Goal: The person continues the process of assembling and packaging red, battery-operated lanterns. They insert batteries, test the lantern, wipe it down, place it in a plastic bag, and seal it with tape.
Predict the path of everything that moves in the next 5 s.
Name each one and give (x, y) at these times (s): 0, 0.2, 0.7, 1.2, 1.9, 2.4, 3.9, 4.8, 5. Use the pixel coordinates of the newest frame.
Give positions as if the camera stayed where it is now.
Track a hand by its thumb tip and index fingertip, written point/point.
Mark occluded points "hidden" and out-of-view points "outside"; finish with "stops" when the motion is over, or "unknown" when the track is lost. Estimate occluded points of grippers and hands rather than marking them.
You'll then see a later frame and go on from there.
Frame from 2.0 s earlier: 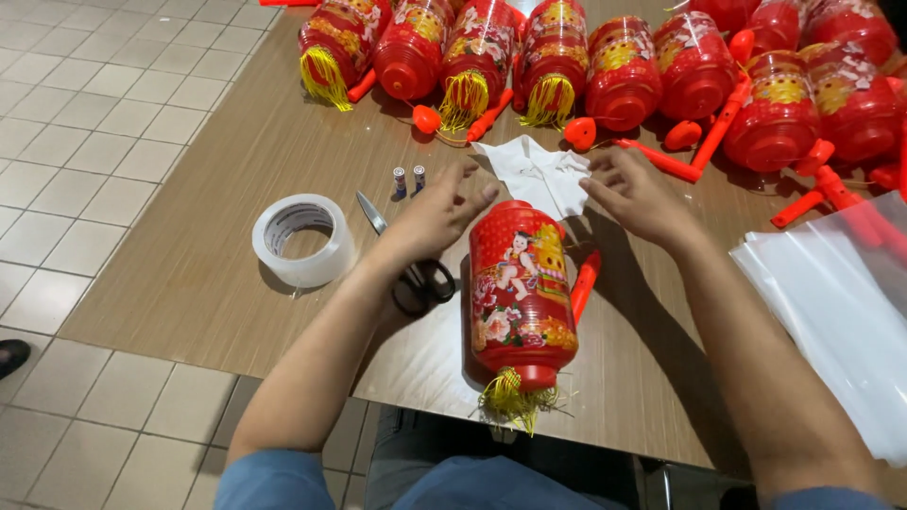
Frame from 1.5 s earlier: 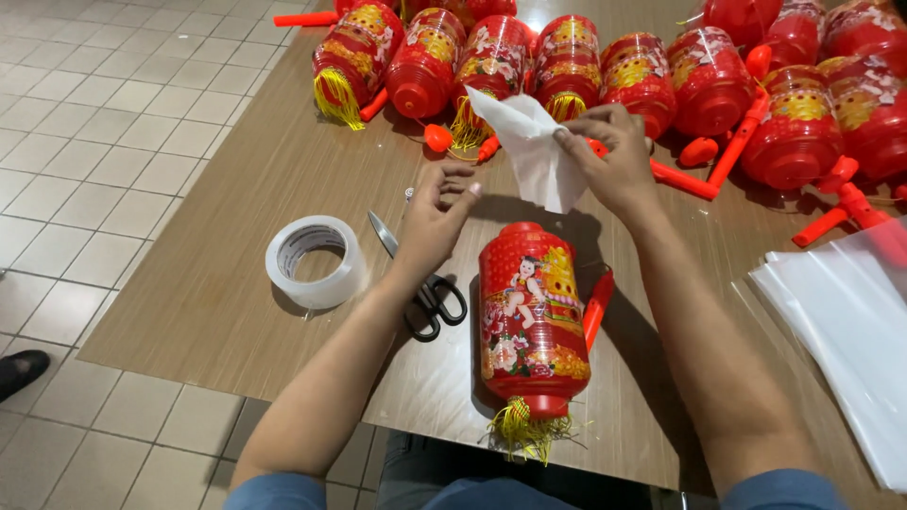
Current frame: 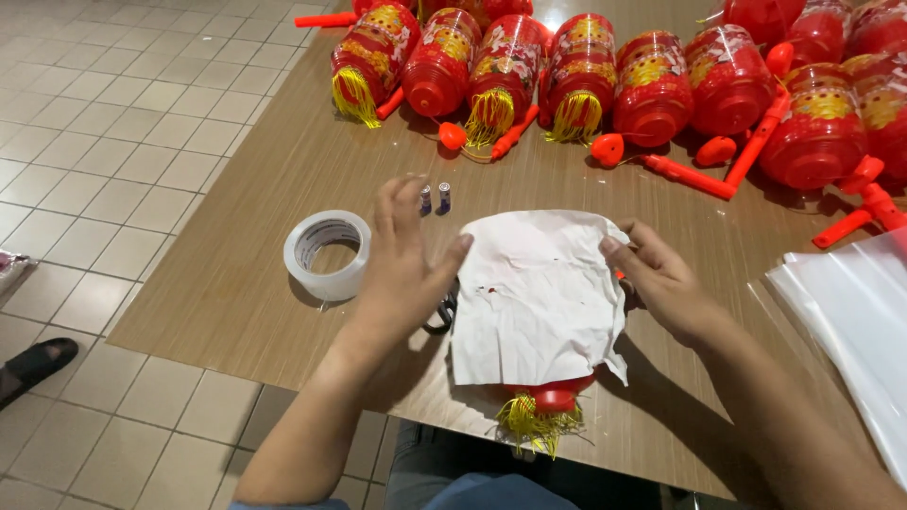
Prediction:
red decorated lantern with yellow tassel: (546, 388) (546, 388) (549, 331) (540, 289) (536, 296) (546, 302) (581, 258) (587, 251) (578, 253)
white wiping tissue: (539, 297) (556, 289) (552, 260) (542, 196) (555, 203) (545, 202) (528, 189) (517, 203) (515, 202)
left hand: (477, 250)/(436, 186) (580, 336)/(560, 268) (567, 292)/(566, 243) (562, 218)/(553, 210) (553, 209)/(546, 222) (555, 210)/(565, 198) (520, 226)/(545, 234) (534, 227)/(569, 253) (520, 225)/(561, 245)
right hand: (608, 240)/(596, 240) (618, 236)/(590, 253) (574, 273)/(579, 251) (541, 307)/(592, 243) (549, 341)/(574, 253) (571, 304)/(589, 247) (640, 264)/(612, 228) (580, 315)/(629, 239) (594, 297)/(597, 238)

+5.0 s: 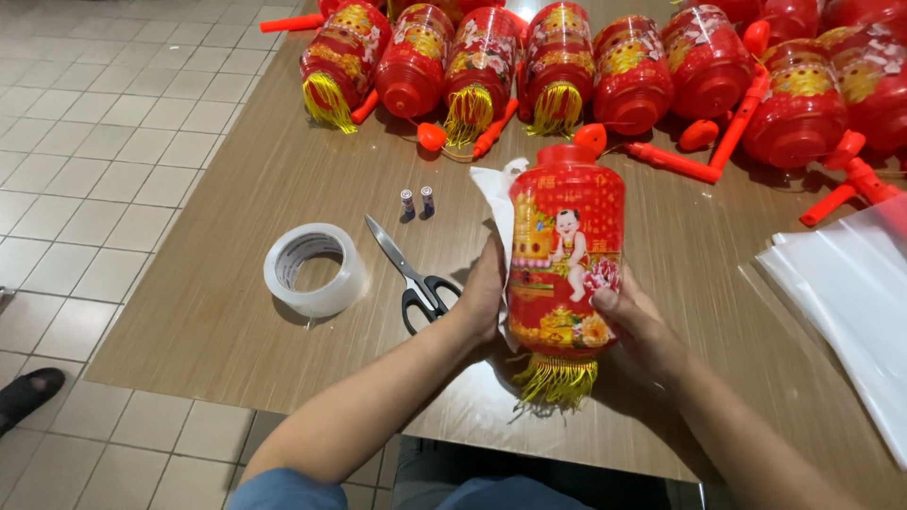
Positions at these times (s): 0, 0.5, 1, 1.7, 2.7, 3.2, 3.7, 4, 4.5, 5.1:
red decorated lantern with yellow tassel: (565, 255) (573, 243) (597, 231) (599, 219) (642, 212) (639, 210) (647, 214) (644, 212) (661, 202) (660, 198)
white wiping tissue: (497, 205) (491, 200) (520, 248) (520, 221) (533, 260) (514, 287) (514, 285) (507, 275) (518, 277) (518, 273)
left hand: (505, 228)/(549, 244) (518, 240)/(534, 240) (532, 274)/(544, 277) (575, 272)/(531, 238) (557, 262)/(583, 312) (534, 236)/(556, 269) (533, 232)/(544, 274) (528, 230)/(538, 279) (531, 233)/(550, 260) (529, 239)/(551, 285)
right hand: (586, 298)/(585, 234) (575, 301)/(617, 228) (636, 256)/(600, 231) (612, 262)/(619, 224) (727, 219)/(642, 193) (623, 276)/(639, 218) (603, 294)/(630, 231) (601, 291)/(635, 224) (605, 277)/(646, 214) (627, 263)/(658, 211)

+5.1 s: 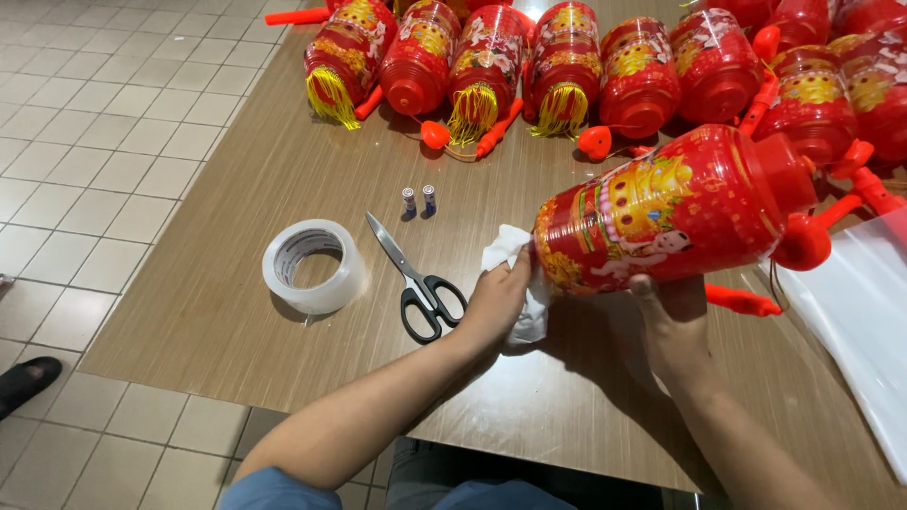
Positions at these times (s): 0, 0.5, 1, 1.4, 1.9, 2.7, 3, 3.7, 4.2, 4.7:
red decorated lantern with yellow tassel: (666, 210) (662, 213) (658, 214) (655, 211) (637, 214) (567, 244) (579, 260) (550, 300) (604, 283) (701, 246)
white wiping tissue: (520, 280) (507, 267) (507, 267) (508, 270) (491, 209) (498, 222) (529, 236) (506, 192) (466, 189) (510, 237)
left hand: (532, 247)/(553, 293) (534, 237)/(536, 249) (534, 238)/(534, 244) (536, 243)/(534, 248) (496, 234)/(510, 236) (560, 246)/(558, 246) (558, 245)/(551, 225) (505, 225)/(515, 179) (483, 181)/(493, 200) (541, 238)/(555, 227)
right hand: (630, 275)/(663, 222) (627, 281)/(659, 227) (618, 275)/(652, 222) (621, 270)/(655, 218) (670, 232)/(628, 218) (626, 266)/(611, 249) (573, 343)/(611, 249) (564, 359)/(571, 265) (670, 323)/(609, 276) (692, 317)/(627, 266)

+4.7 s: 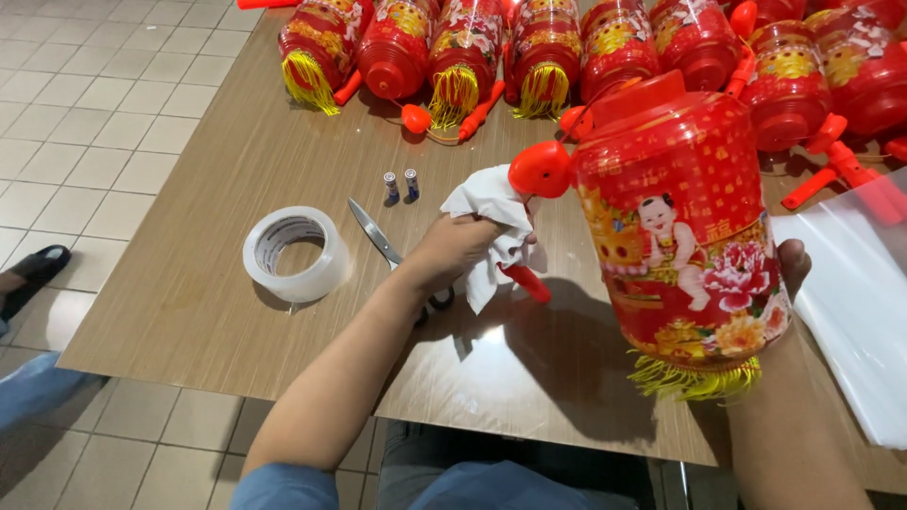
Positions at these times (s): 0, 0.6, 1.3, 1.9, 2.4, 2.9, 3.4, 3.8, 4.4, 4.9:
red decorated lantern with yellow tassel: (677, 227) (658, 278) (634, 294) (616, 268) (624, 259) (640, 221) (658, 215) (653, 204) stops
white wiping tissue: (492, 224) (464, 180) (483, 207) (478, 227) (473, 228) (448, 196) (480, 242) (489, 254) (524, 238) (545, 258)
red lantern handle stick: (526, 279) (526, 279) (526, 279) (526, 279) (526, 279) (526, 279) (526, 279) (526, 279) (529, 277) (556, 269)
left hand: (522, 224)/(536, 212) (444, 166)/(464, 168) (480, 226)/(503, 229) (499, 234)/(502, 217) (464, 192)/(479, 220) (440, 187)/(429, 172) (450, 235)/(454, 217) (496, 283)/(496, 243) (533, 220)/(539, 242) (554, 245)/(555, 277)
right hand: (669, 296)/(607, 249) (664, 294)/(625, 260) (694, 315)/(648, 274) (723, 309)/(641, 241) (702, 283)/(632, 243) (678, 239)/(652, 216) (695, 206)/(709, 189) (628, 233)/(641, 214) (527, 278)/(522, 289) (586, 227)/(558, 254)

